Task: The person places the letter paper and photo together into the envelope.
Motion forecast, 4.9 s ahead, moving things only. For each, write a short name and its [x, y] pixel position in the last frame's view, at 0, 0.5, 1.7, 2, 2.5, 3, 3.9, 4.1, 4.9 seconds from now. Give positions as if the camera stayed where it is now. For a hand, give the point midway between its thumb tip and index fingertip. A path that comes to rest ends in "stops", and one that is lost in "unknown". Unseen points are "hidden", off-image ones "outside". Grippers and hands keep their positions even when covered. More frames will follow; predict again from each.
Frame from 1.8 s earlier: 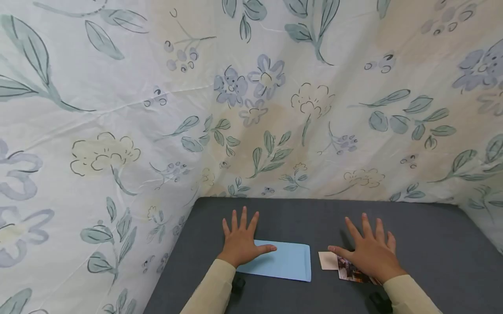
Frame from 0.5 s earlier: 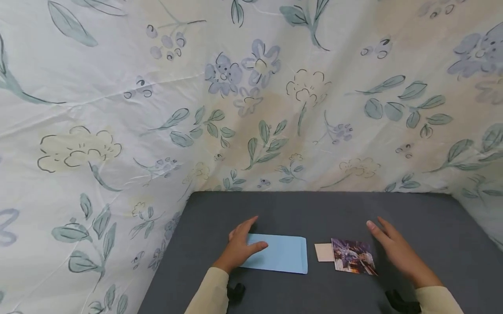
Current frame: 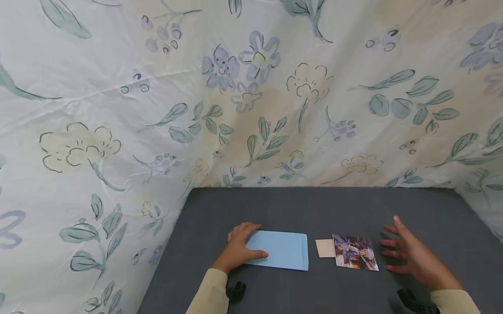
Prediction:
colorful printed photo: [355, 252] [355, 252] [351, 252] [349, 251] [348, 249] [345, 248] [333, 250] [332, 250] [325, 251]
right hand: [393, 224] [388, 224] [373, 243] [370, 245] [369, 244] [364, 243] [352, 245] [350, 245] [343, 246]

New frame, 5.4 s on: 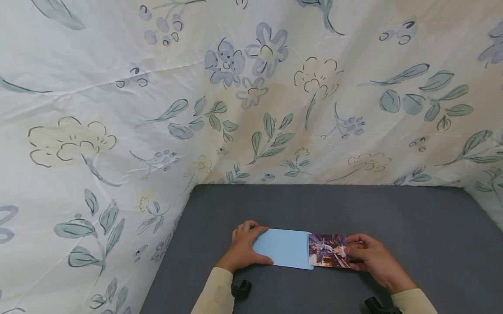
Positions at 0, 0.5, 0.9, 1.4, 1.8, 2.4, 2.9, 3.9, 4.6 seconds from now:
colorful printed photo: [329, 250] [326, 254] [325, 255] [323, 254] [322, 254] [320, 256] [317, 257] [316, 253] [314, 255]
right hand: [347, 246] [343, 251] [343, 251] [340, 251] [339, 251] [336, 254] [332, 255] [326, 251] [323, 252]

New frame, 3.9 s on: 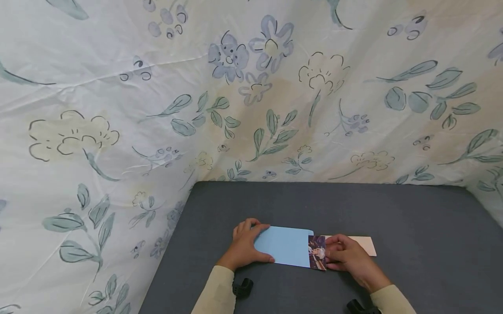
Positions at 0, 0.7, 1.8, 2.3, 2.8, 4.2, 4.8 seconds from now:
right hand: [327, 250] [323, 252] [315, 248] [312, 250] [309, 249] [332, 233] [350, 231]

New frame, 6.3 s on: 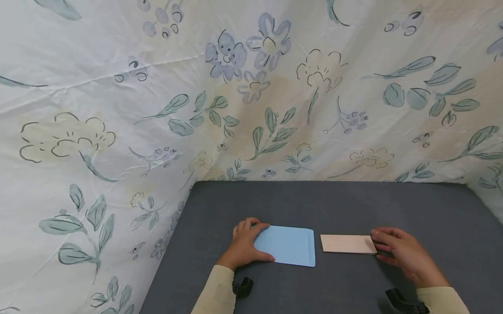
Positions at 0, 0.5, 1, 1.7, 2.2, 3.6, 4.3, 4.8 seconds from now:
folded pale pink letter paper: [348, 244] [342, 243] [342, 240] [344, 243] [341, 241] [333, 239] [331, 236] [329, 235]
right hand: [377, 230] [371, 229] [365, 233] [367, 236] [364, 235] [355, 236] [351, 232] [348, 232]

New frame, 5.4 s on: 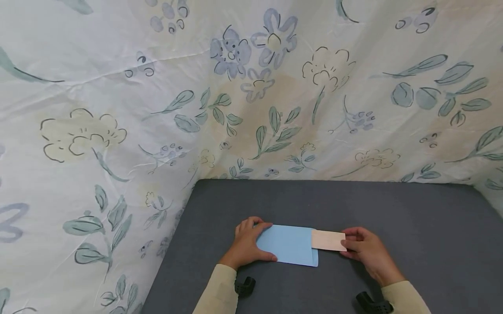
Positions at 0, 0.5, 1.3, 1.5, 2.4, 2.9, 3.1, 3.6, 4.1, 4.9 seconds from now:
folded pale pink letter paper: [328, 241] [327, 242] [324, 245] [323, 244] [320, 242] [319, 243] [319, 244] [317, 243] stops
right hand: [345, 237] [342, 238] [339, 240] [338, 240] [331, 238] [330, 239] [329, 241] [325, 240] [325, 235] [321, 238]

